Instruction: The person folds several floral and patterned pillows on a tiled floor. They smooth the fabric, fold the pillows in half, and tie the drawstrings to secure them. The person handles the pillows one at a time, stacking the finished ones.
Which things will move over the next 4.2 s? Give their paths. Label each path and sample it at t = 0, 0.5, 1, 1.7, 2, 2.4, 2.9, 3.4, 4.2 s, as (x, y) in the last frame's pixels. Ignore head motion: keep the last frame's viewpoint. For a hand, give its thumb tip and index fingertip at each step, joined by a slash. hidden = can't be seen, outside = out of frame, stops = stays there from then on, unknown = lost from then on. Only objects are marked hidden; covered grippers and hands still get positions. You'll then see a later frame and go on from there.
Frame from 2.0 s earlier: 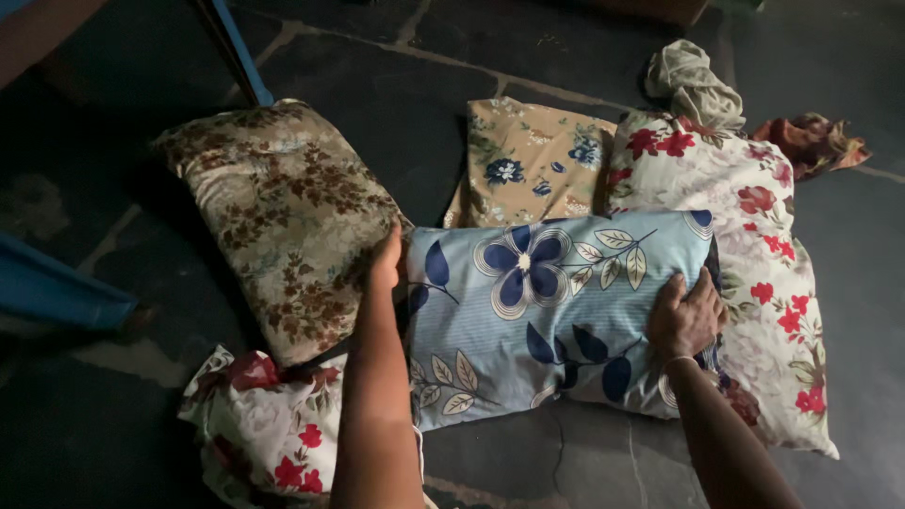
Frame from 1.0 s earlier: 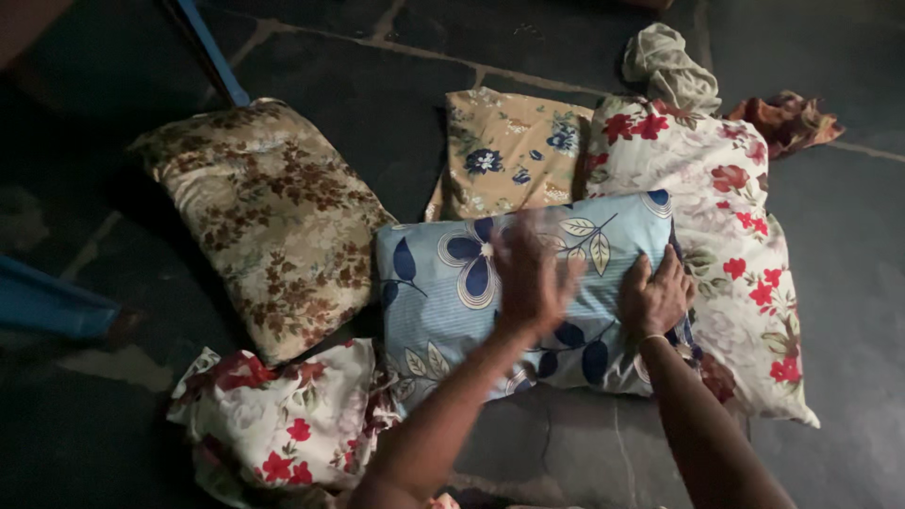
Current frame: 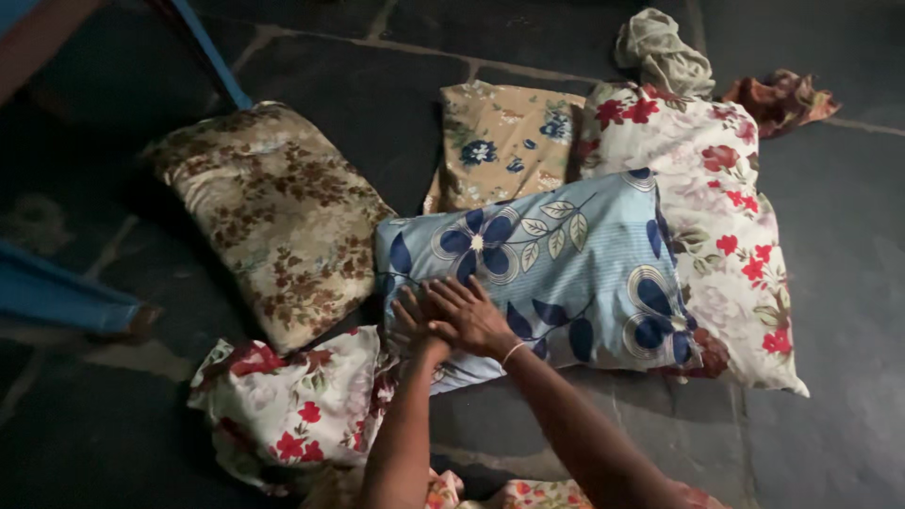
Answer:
blue floral pillow: (537, 277) (524, 276) (532, 274) (532, 277) (529, 274) (528, 273) (525, 275) (529, 287) (561, 275)
left hand: (470, 329)/(432, 279) (486, 331)/(423, 283) (463, 304)/(424, 281) (477, 312)/(427, 282) (481, 317)/(425, 282) (480, 318)/(423, 281) (479, 316)/(423, 279) (461, 308)/(418, 283) (463, 261)/(439, 253)
right hand: (436, 327)/(435, 286) (653, 242)/(679, 228) (534, 302)/(550, 267) (683, 268)/(695, 289) (644, 268)/(646, 251) (546, 300)/(557, 263) (624, 253)/(646, 247) (628, 277)/(624, 289) (656, 285)/(643, 287)

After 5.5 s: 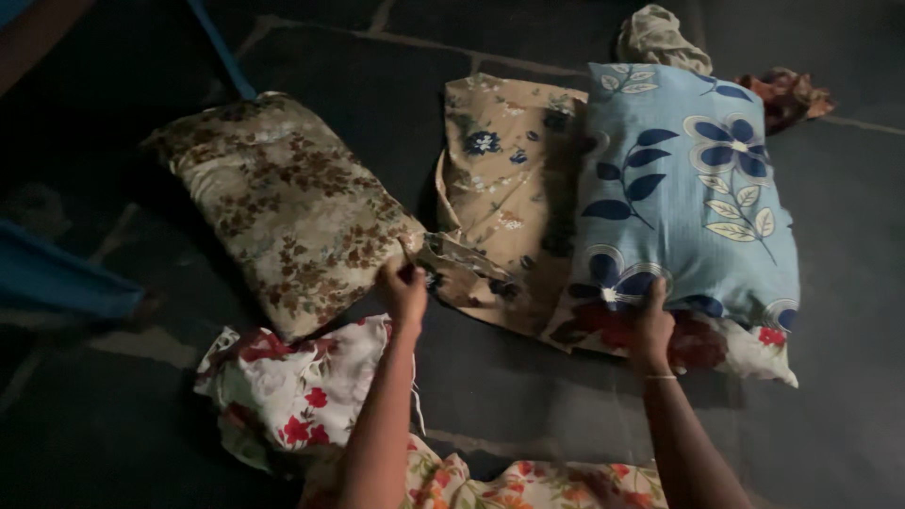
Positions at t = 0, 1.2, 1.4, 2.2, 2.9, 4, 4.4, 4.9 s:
brown floral pillow: (286, 209) (351, 153) (441, 166) (517, 304) (492, 331) stops
white pillowcase with red flowers: (297, 390) (297, 390) (297, 390) (298, 412) (408, 336) (392, 324) (344, 212) (412, 208)
left hand: (419, 271)/(396, 258) (322, 173)/(321, 155) (427, 212)/(421, 187) (385, 330)/(358, 307) (496, 333)/(483, 307) (473, 294)/(479, 287) (302, 303)/(304, 282) (376, 288)/(380, 291)
right hand: (655, 279)/(633, 294) (611, 248)/(664, 220) (637, 246)/(664, 229) (613, 238)/(656, 203) (612, 241)/(656, 207) (530, 254)/(544, 222) (534, 108)/(533, 98) (615, 193)/(619, 183)

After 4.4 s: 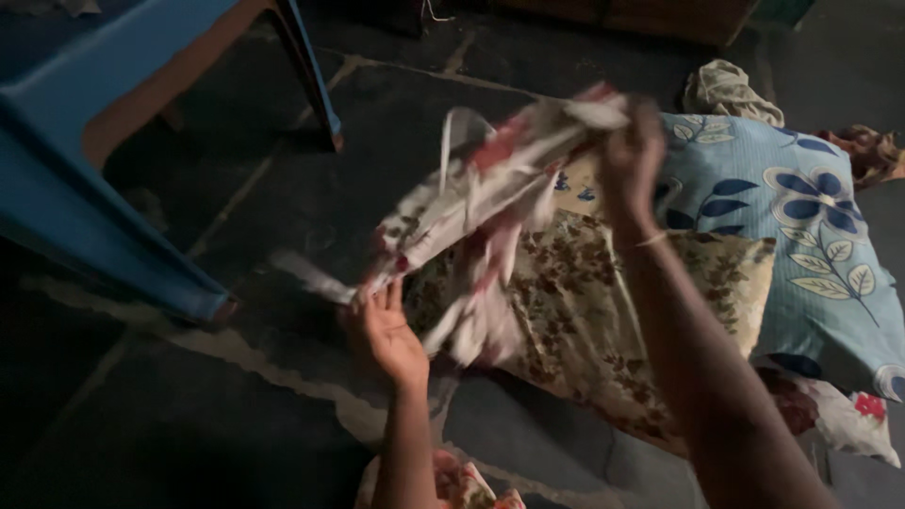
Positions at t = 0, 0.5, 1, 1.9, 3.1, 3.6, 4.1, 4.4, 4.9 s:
white pillowcase with red flowers: (481, 212) (517, 216) (534, 239) (529, 246) (541, 254) (531, 253) (530, 251) (528, 242) (519, 245)
left hand: (377, 303)/(379, 283) (442, 297)/(444, 300) (525, 315)/(514, 292) (536, 352)/(538, 338) (453, 303)/(453, 298) (529, 355)/(528, 335) (504, 342)/(518, 320) (466, 300)/(470, 285) (420, 309)/(413, 269)
right hand: (609, 138)/(609, 129) (680, 225)/(684, 215) (676, 277)/(682, 258) (638, 299)/(639, 260) (659, 233)/(656, 223) (684, 265)/(690, 246) (654, 293)/(656, 261) (629, 304)/(635, 266) (632, 297)/(638, 263)

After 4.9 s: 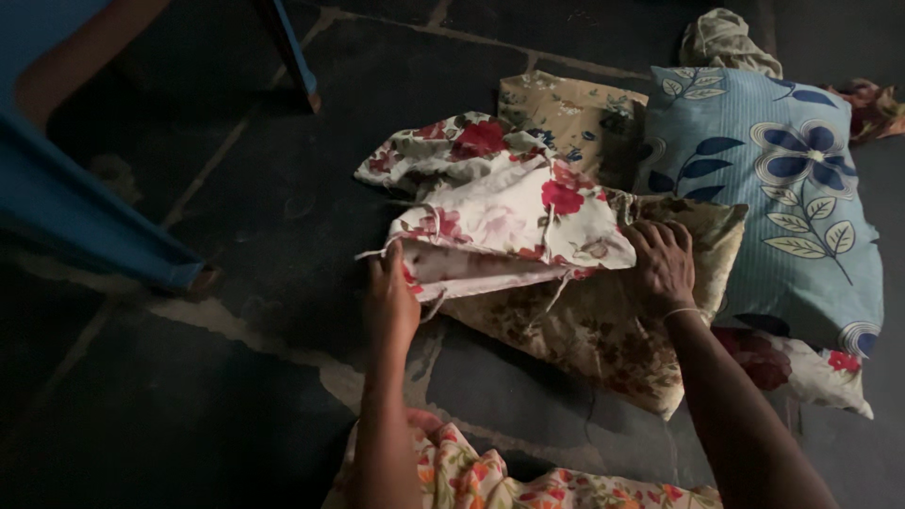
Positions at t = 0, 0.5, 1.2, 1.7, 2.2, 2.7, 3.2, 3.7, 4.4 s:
brown floral pillow: (577, 303) (577, 303) (577, 303) (577, 303) (577, 303) (587, 276) (601, 297) (620, 278) (632, 274)
white pillowcase with red flowers: (495, 209) (496, 208) (489, 206) (476, 199) (370, 141) (341, 196) (348, 200) (347, 207) (344, 210)
left hand: (401, 280)/(392, 239) (410, 273)/(412, 235) (383, 263)/(384, 243) (373, 270)/(373, 253) (369, 260)/(360, 233) (404, 266)/(396, 239) (416, 274)/(398, 238) (423, 276)/(416, 249) (429, 280)/(437, 267)
right hand: (618, 265)/(625, 229) (619, 262)/(622, 226) (605, 266)/(604, 228) (566, 216)/(576, 207) (527, 174)/(539, 130) (567, 226)/(598, 173) (611, 232)/(622, 207) (695, 237)/(715, 223) (551, 257)/(578, 216)

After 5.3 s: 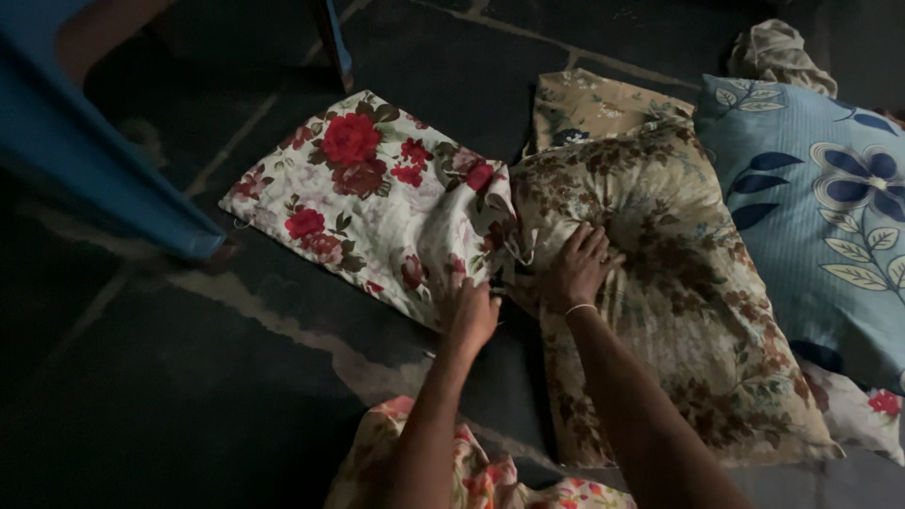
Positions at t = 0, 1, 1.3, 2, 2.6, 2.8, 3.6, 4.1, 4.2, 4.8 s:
brown floral pillow: (662, 290) (644, 309) (610, 366) (607, 381) (605, 325) (583, 328) (573, 367) (562, 366) (577, 361) (650, 326)
white pillowcase with red flowers: (379, 204) (359, 195) (363, 195) (368, 194) (353, 190) (353, 192) (374, 209) (371, 205) (371, 203) (385, 201)
left hand: (500, 297)/(488, 282) (460, 262)/(443, 229) (438, 268)/(448, 230) (443, 275)/(460, 237) (425, 268)/(428, 225) (428, 273)/(437, 226) (470, 325)/(479, 319) (487, 314)/(471, 322) (491, 316)/(472, 325) (494, 286)/(484, 286)
right hand: (545, 267)/(590, 224) (703, 313)/(680, 275) (657, 384)/(637, 348) (653, 395)/(627, 371) (613, 289)/(594, 266) (582, 323)/(562, 303) (503, 357)/(488, 329) (571, 291)/(568, 270) (580, 277)/(577, 257) (619, 285)/(616, 260)

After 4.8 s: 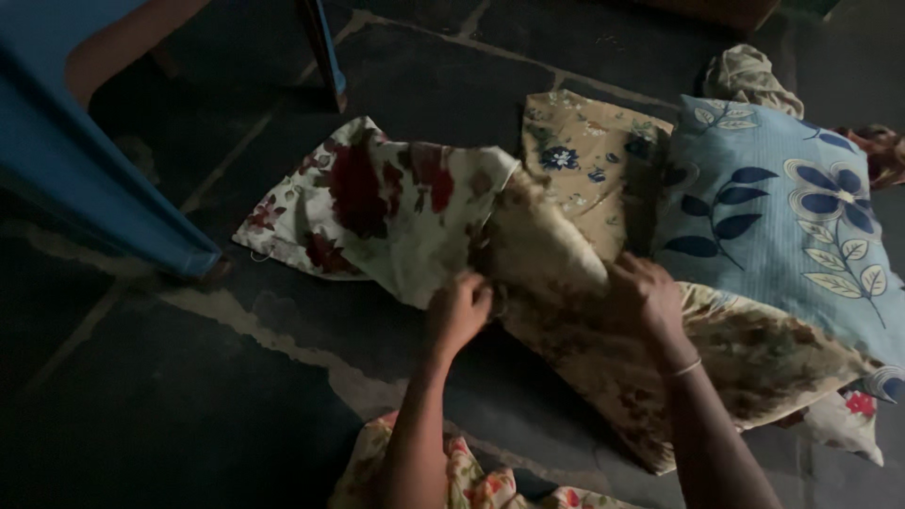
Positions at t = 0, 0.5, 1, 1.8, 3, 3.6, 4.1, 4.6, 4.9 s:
brown floral pillow: (636, 325) (625, 344) (671, 360) (651, 318) (647, 316) (664, 325) (638, 337) (633, 350) (629, 353)
white pillowcase with red flowers: (379, 209) (357, 213) (414, 260) (497, 198) (493, 192) (501, 196) (475, 243) stops
left hand: (487, 290)/(477, 291) (449, 251)/(442, 232) (593, 328)/(600, 309) (500, 308)/(470, 285) (487, 289)/(457, 273) (550, 293)/(546, 293) (545, 370)/(543, 355) (537, 364)/(529, 356) (545, 333)/(544, 301)
right hand: (606, 286)/(603, 262) (555, 348)/(553, 299) (570, 347)/(567, 325) (538, 319)/(564, 274) (560, 287)/(568, 267) (578, 272)/(582, 245) (531, 343)/(523, 325) (653, 286)/(664, 264) (613, 289)/(634, 270)

